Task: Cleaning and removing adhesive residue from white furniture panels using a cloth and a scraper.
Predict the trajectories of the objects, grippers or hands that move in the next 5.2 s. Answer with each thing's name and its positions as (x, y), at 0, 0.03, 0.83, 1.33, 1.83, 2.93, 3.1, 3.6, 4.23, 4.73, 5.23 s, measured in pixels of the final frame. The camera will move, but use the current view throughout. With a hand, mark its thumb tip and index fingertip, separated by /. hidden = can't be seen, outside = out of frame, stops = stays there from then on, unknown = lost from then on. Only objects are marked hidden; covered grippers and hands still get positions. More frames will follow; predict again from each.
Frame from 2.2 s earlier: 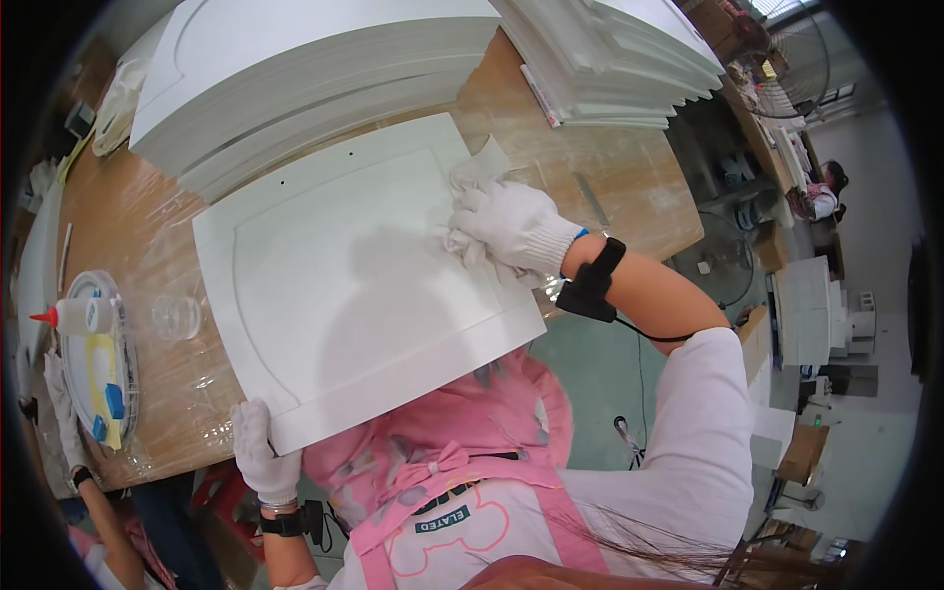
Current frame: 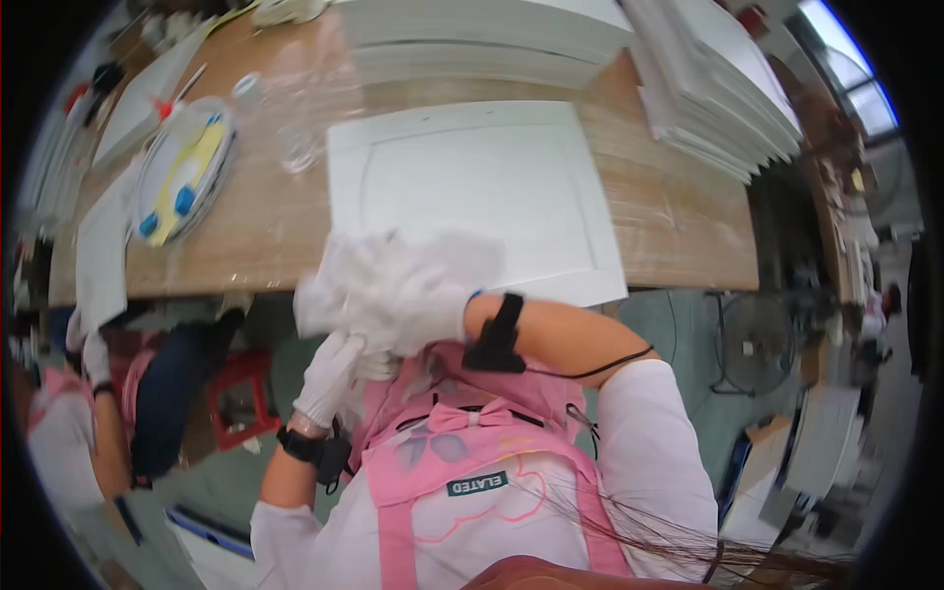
white cabinet door panel: (469, 206) (465, 210) (474, 217) (479, 221) (460, 248) (385, 241) (383, 242) (382, 248) (376, 257) (430, 246) (464, 232)
white cleaning cloth: (354, 295) (353, 310) (690, 213) (663, 207) stops
small blue block: (184, 201) (184, 201) (184, 201) (184, 201) (184, 201) (200, 187) (183, 156) (196, 159) (194, 160) (187, 183) hidden
left hand: (359, 337)/(371, 328) (356, 335)/(366, 325) (353, 304)/(367, 295) (358, 299)/(373, 290) (364, 311)/(379, 295) (354, 337)/(377, 319) (353, 341)/(376, 324) (352, 328)/(380, 320) (349, 333)/(377, 327) (358, 335)/(383, 325) (340, 312)/(354, 295)
right hand: (372, 315)/(340, 281) (381, 323)/(347, 288) (705, 206)/(710, 178) (663, 183)/(669, 157) (279, 236)/(274, 200) (204, 189)/(194, 176) (183, 161)/(183, 142) (191, 166)/(202, 153) (189, 172)/(201, 157) (185, 159)/(195, 160) outside

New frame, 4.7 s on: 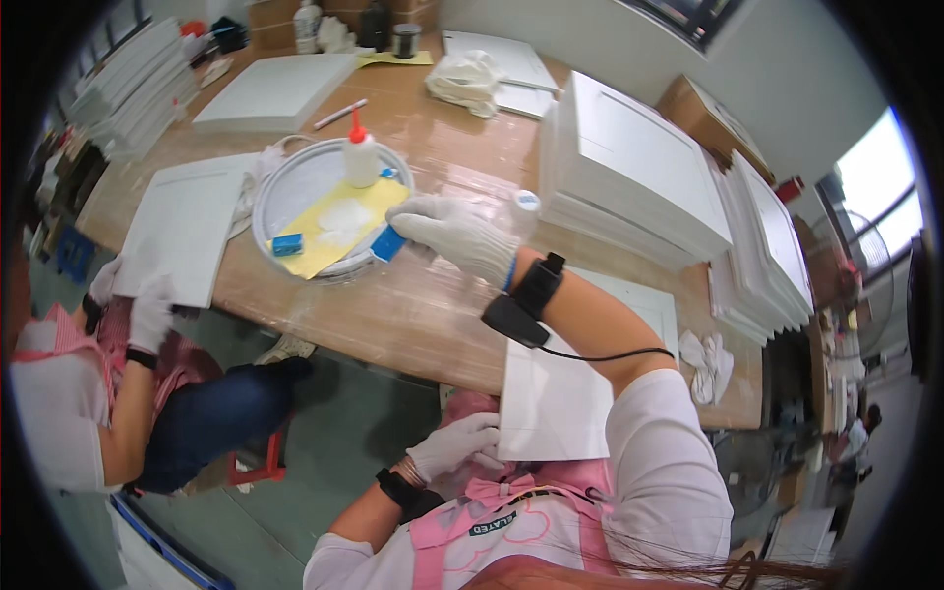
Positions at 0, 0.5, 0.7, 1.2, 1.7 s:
white cabinet door panel: (575, 376) (571, 364) (562, 360) (554, 352) (583, 362)
left hand: (499, 434)/(512, 428) (470, 409)/(479, 397) (461, 398)/(463, 393) (454, 389)/(453, 379) (486, 400)/(488, 395)
right hand: (405, 220)/(398, 221) (772, 243)/(753, 234) (784, 326)/(770, 319) (820, 316)/(808, 307) (859, 228)/(844, 215)

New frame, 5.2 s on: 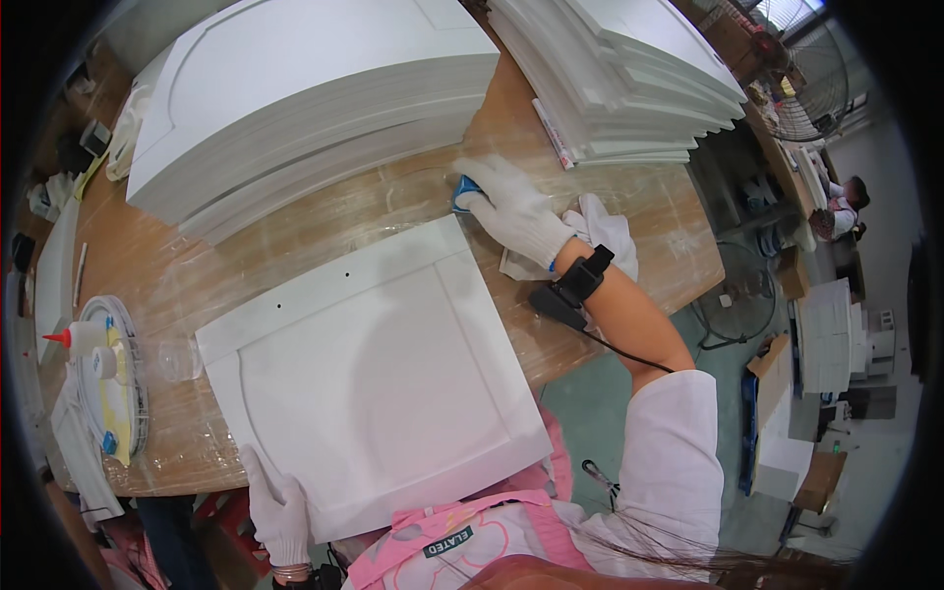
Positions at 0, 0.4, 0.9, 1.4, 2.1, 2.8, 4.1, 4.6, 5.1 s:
white cabinet door panel: (372, 379) (370, 376) (381, 388) (390, 405) (381, 421) (372, 437) (303, 445) stops
small blue block: (468, 192) (462, 187) (482, 196) (545, 430) (521, 437) (515, 439) (320, 505) (319, 505) (312, 496)
right hand: (466, 199)/(459, 171) (462, 198)/(453, 169) (485, 212)/(475, 175) (546, 437)/(543, 408) (534, 448)/(508, 430) (531, 448)/(504, 430) (340, 507)/(306, 502) (338, 506)/(305, 499) (333, 500)/(300, 495)

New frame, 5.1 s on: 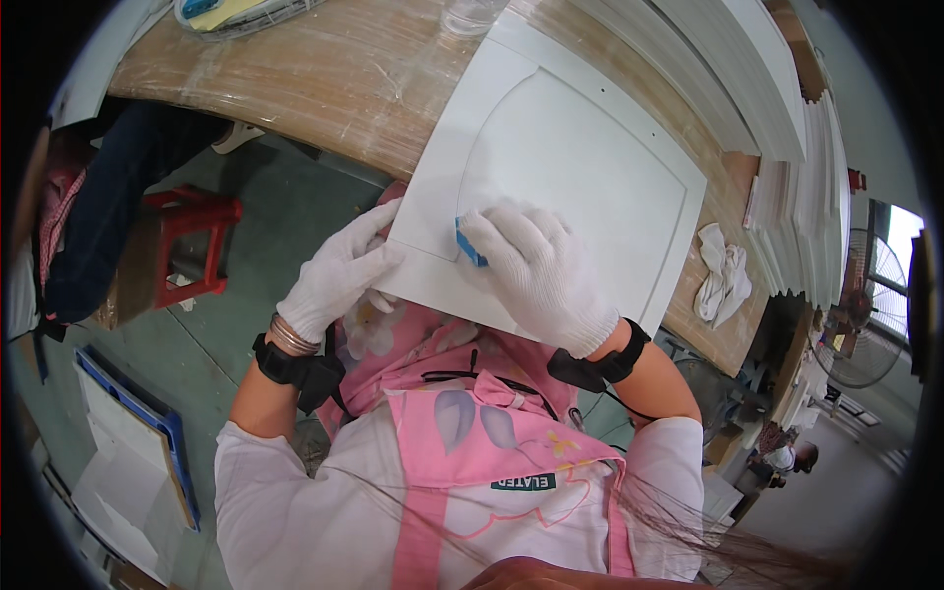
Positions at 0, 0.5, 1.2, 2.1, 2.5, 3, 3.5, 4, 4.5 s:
white cabinet door panel: (549, 184) (554, 180) (557, 174) (578, 190) (584, 202) (628, 223) (620, 229) (620, 229) (585, 228)
small blue block: (470, 240) (469, 228) (468, 223) (560, 102) (529, 96) (606, 150) (611, 166) (461, 171) outside
left hand: (401, 244)/(402, 205) (398, 243)/(398, 206) (400, 243)/(401, 205) (400, 275)/(411, 252) (403, 264)/(406, 253) (383, 241)/(400, 228) (367, 203)/(366, 182) (434, 176)/(435, 136) outside
right hand: (479, 263)/(469, 227) (476, 261)/(467, 224) (478, 246)/(468, 205) (556, 124)/(572, 85) (527, 117)/(533, 78) (586, 166)/(602, 125) (639, 167)/(605, 153) (481, 165)/(434, 209) (685, 292)/(662, 286)

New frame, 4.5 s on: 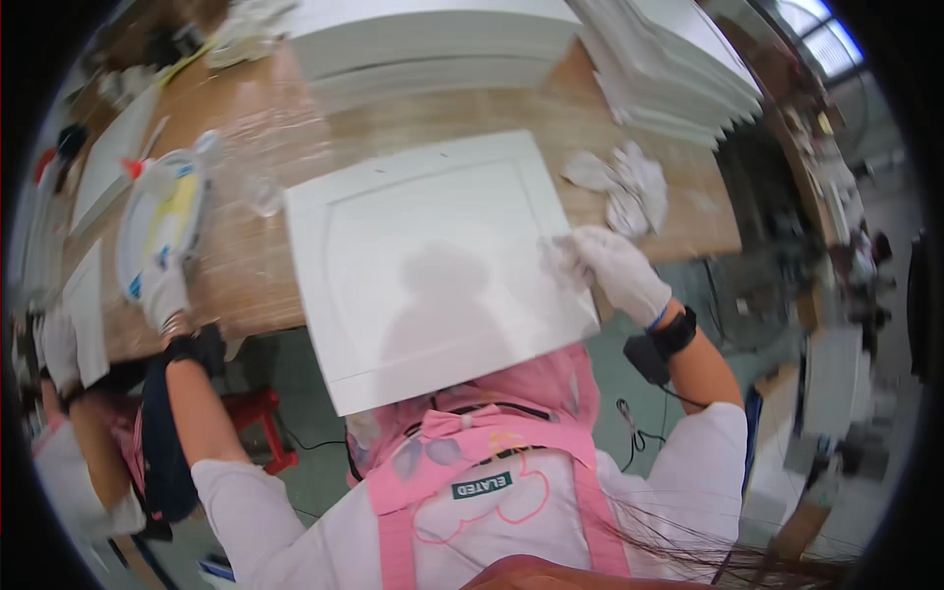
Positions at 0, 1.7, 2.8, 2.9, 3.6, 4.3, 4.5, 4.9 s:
white cabinet door panel: (440, 265) (454, 267) (457, 254) stops
white cleaning cloth: (624, 187) (624, 187) (609, 193) (618, 200) (689, 185) stops
metal scraper blade: hidden hidden hidden hidden hidden (655, 196) (640, 194) (641, 166)
left hand: (172, 244)/(161, 253) (306, 248)/(315, 242) (276, 253)/(271, 243) (271, 258)/(269, 247) (251, 262)/(253, 252) (256, 255)/(256, 245) (262, 255)/(261, 245) (281, 273)/(285, 262)
right hand: (575, 240)/(558, 251) (580, 263)/(569, 258) (614, 159)/(616, 154) (623, 149)/(626, 141) (707, 158)/(711, 156) (647, 196)/(654, 201) (649, 198)/(658, 200) (641, 177)/(641, 168)

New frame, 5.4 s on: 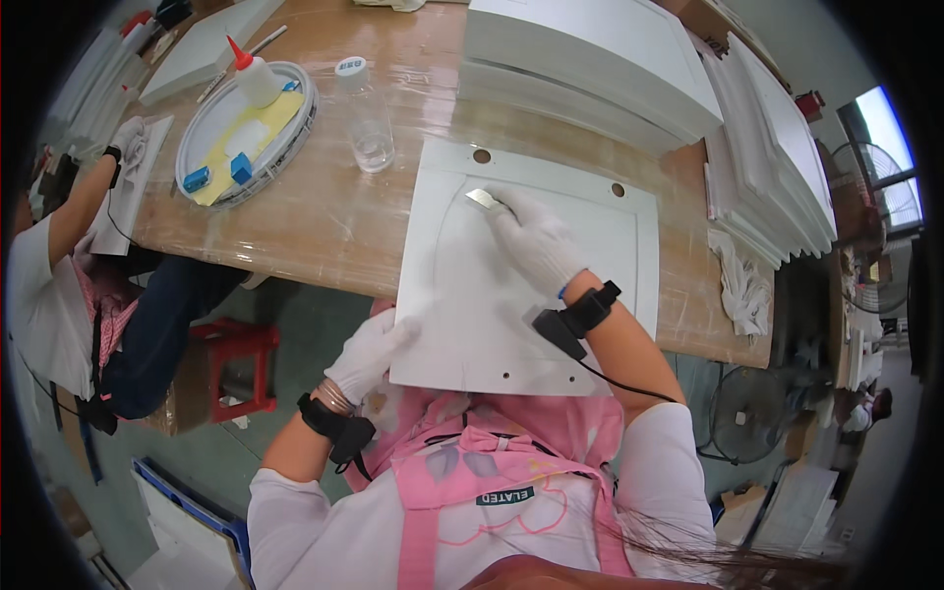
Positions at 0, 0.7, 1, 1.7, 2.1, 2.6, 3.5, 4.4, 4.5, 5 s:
white cabinet door panel: (519, 280) (518, 303) (517, 302) (514, 300) (512, 300) (515, 302) (520, 295) stops
metal scraper blade: (481, 198) (437, 196) (436, 200) (430, 198) (430, 199) (429, 209) (441, 202) (435, 199) (438, 202) (423, 199)
right hand: (502, 209)/(493, 193) (456, 210)/(447, 190) (456, 213)/(449, 198) (452, 209)/(443, 194) (459, 205)/(452, 191) (454, 219)/(442, 202) (463, 209)/(455, 199) (457, 205)/(446, 197) (459, 207)/(448, 198) (446, 203)/(434, 194)

